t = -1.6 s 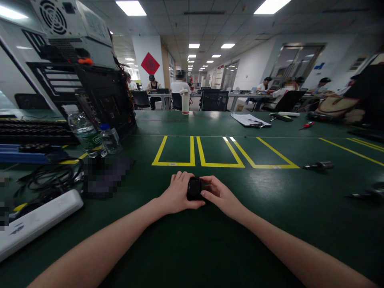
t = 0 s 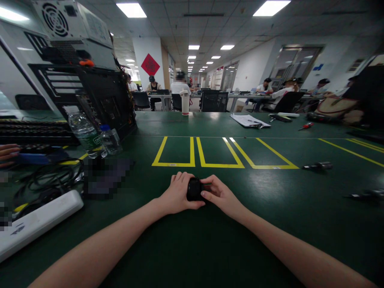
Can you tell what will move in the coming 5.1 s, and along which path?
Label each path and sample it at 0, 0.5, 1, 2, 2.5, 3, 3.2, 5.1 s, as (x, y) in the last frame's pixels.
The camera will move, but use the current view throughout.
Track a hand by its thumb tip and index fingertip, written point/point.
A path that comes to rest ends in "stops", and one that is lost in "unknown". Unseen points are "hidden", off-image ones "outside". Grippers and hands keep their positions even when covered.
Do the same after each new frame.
small black rounded device: (194, 189) (195, 189) (194, 189) (194, 189) (194, 189) (195, 189) (195, 189) (54, 261)
right hand: (203, 194)/(201, 184) (203, 194)/(201, 185) (203, 194)/(201, 184) (203, 195)/(200, 183) (204, 192)/(201, 181) (203, 199)/(204, 186) (205, 199)/(201, 183) (47, 277)/(69, 238)

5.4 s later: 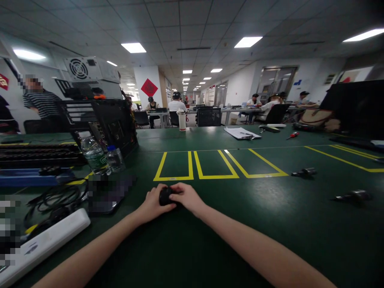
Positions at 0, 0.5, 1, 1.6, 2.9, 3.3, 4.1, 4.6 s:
small black rounded device: (166, 195) (195, 191) stops
left hand: (173, 205)/(169, 190) (200, 203)/(198, 181) stops
right hand: (169, 198)/(169, 189) (201, 192)/(198, 183) (200, 191)/(198, 187) (200, 194)/(196, 188) (200, 190)/(197, 187) (199, 194)/(198, 188) stops

